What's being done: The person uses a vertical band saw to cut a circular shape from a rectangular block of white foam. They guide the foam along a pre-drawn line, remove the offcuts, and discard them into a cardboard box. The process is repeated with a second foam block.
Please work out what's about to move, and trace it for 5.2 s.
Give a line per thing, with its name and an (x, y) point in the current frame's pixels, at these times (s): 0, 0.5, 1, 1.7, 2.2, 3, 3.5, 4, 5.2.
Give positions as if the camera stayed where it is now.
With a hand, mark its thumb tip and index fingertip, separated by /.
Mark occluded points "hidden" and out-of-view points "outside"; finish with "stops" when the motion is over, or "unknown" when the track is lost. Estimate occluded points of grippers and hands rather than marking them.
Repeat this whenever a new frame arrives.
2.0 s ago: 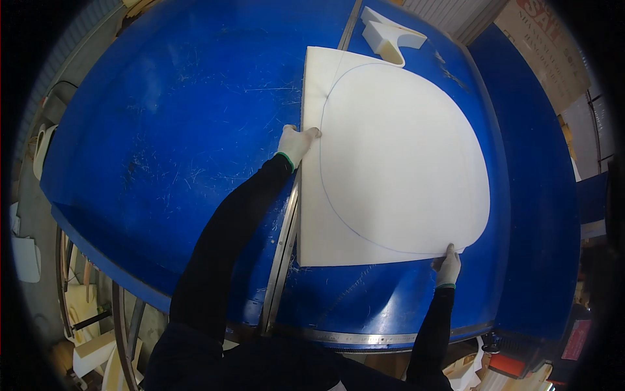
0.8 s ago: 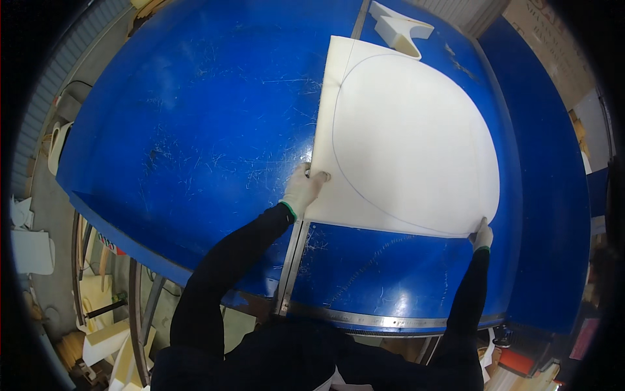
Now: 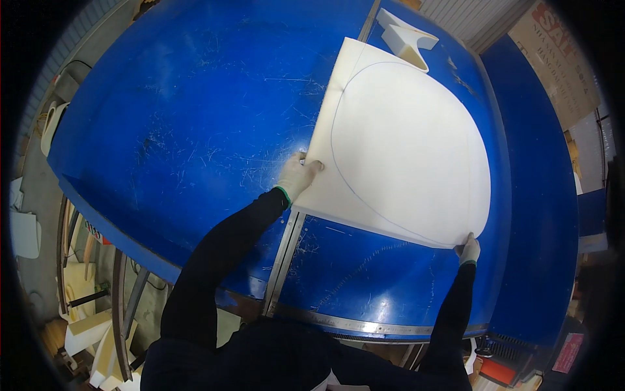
thick white foam slab with rounded outline: (402, 150) (402, 149) (403, 147) (404, 145) (407, 147) (410, 150) (412, 150) (416, 158) (418, 170)
left hand: (320, 165)/(309, 158) (320, 154)/(309, 148) (320, 143)/(310, 139) (324, 131)/(314, 128) (330, 169)/(315, 171) (334, 161)/(325, 166) (332, 152)/(325, 159) (328, 142)/(323, 151) (319, 118)/(314, 126)
right hand: (471, 230)/(466, 234) (470, 232)/(464, 235) (468, 233)/(461, 237) (465, 233)/(457, 239) (482, 223)/(473, 231) (479, 227)/(475, 231) (476, 235)/(471, 239) (471, 247)/(466, 252) (444, 276)/(438, 281)

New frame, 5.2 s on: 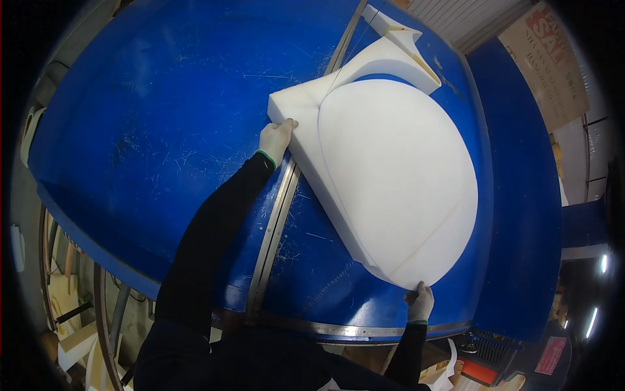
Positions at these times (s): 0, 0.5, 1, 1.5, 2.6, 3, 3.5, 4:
thick white foam slab with rounded outline: (394, 176) (393, 184) (391, 190) (386, 199) (385, 203) (383, 201) (382, 197) (381, 193)
left hand: (294, 122)/(288, 131) (297, 111)/(293, 120) (299, 101)/(294, 112) (292, 95)/(293, 107) (315, 181)/(295, 155) (314, 174)/(294, 150) (316, 167)/(288, 147) (316, 154)/(287, 146)
right hand: (423, 281)/(417, 287) (406, 293)/(399, 297) (382, 303)/(374, 306) (372, 311)/(362, 316) (440, 273)/(433, 280) (436, 274)/(431, 278) (433, 276)/(428, 278) (429, 277)/(422, 281)

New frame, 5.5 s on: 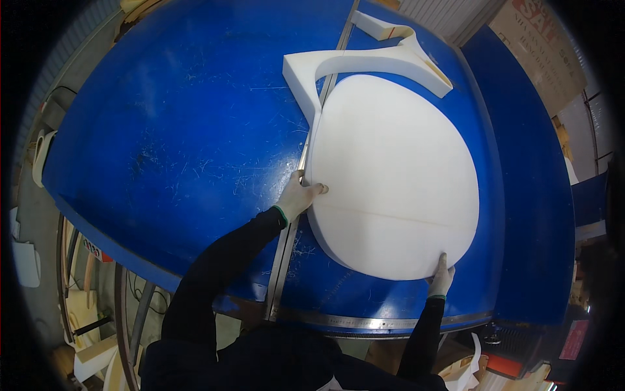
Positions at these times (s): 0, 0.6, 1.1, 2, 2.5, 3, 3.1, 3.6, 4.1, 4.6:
thick white foam slab with rounded outline: (394, 177) (394, 172) (395, 168) (393, 159) (393, 159) (388, 159) (389, 160) (388, 161) stops
left hand: (326, 190)/(303, 175) (327, 176)/(305, 162) (325, 165)/(304, 164) (325, 147)/(305, 152) (329, 170)/(303, 171) (331, 180)/(311, 177) (330, 179)/(310, 177) (326, 176)/(308, 174) stops
right hand: (446, 254)/(446, 256) (444, 248)/(444, 252) (443, 243)/(443, 247) (439, 233)/(440, 239) (440, 227)/(433, 237) (441, 230)/(439, 234) (440, 232)/(438, 235) (437, 236)/(436, 239) (436, 240)/(434, 242) (435, 244)/(432, 245)

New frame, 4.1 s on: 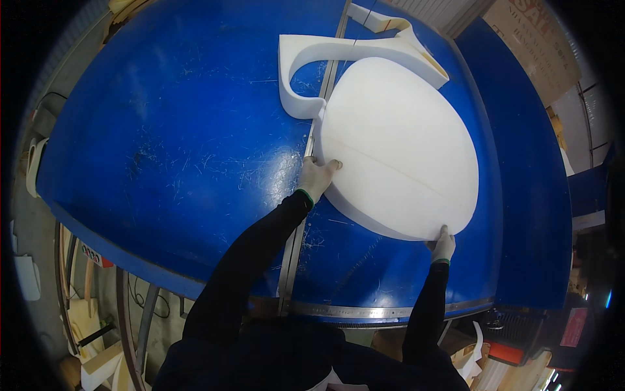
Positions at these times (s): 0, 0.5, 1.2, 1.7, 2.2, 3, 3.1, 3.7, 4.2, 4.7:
thick white foam slab with rounded outline: (397, 150) (396, 152) (397, 154) (396, 156) (401, 154) (421, 222) (425, 243) (417, 279) outside hidden
long curved white foam offcut: hidden hidden hidden hidden (325, 47) (240, 52) (223, 49) (126, 143) outside outside
left hand: (338, 164)/(319, 162) (338, 165)/(319, 161) (338, 164)/(319, 160) (339, 165)/(319, 158) (302, 155)/(293, 143) (91, 138)/(87, 144) (77, 168)/(73, 177) (73, 218)/(60, 208) outside outside
right hand: (445, 225)/(443, 226) (444, 228)/(442, 230) (443, 233)/(440, 235) (443, 233)/(440, 236) (444, 235)/(441, 236) (446, 306)/(445, 304) (432, 334)/(429, 330) (401, 342)/(399, 330) outside unknown

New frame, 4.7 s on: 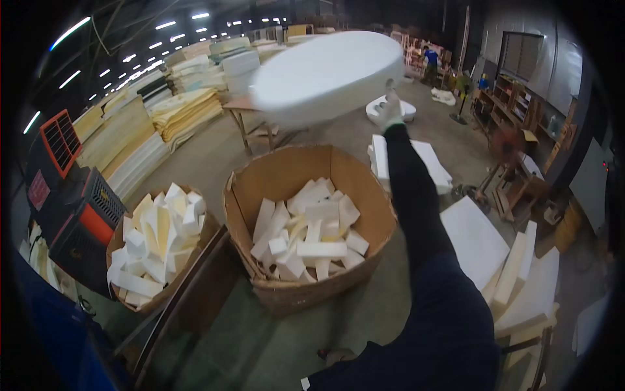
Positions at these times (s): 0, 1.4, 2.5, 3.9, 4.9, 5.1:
right hand: (369, 90)/(356, 90) outside unknown

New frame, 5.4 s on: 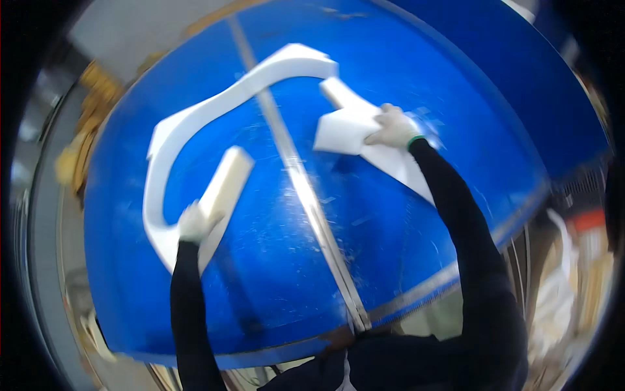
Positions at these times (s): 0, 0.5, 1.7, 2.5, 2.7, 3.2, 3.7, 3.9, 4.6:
long curved white foam offcut: (176, 132) (232, 126) (163, 218) (173, 208) (169, 206) (171, 195) (183, 195) (221, 192) (248, 273)
tapered white foam scraps: (369, 135) (541, 320) hidden hidden hidden hidden hidden hidden hidden
cream wedge-shaped foam scraps: hidden hidden hidden (388, 264) (378, 277) (353, 180) (422, 245) (434, 336) outside
left hand: (223, 214)/(204, 206) (238, 272)/(215, 258) (260, 311)/(241, 251) (286, 250)/(280, 222) (272, 246)/(257, 218) (243, 185)/(225, 182) (215, 278)/(212, 276) (257, 294)/(252, 286) (259, 311)/(256, 298)
right hand: (371, 145)/(380, 125) (514, 372)/(525, 375) (334, 199)/(333, 179) (361, 227)/(370, 210) (350, 244)/(364, 230) (334, 145)/(339, 140) (448, 230)/(446, 227) (458, 327)/(453, 325) outside

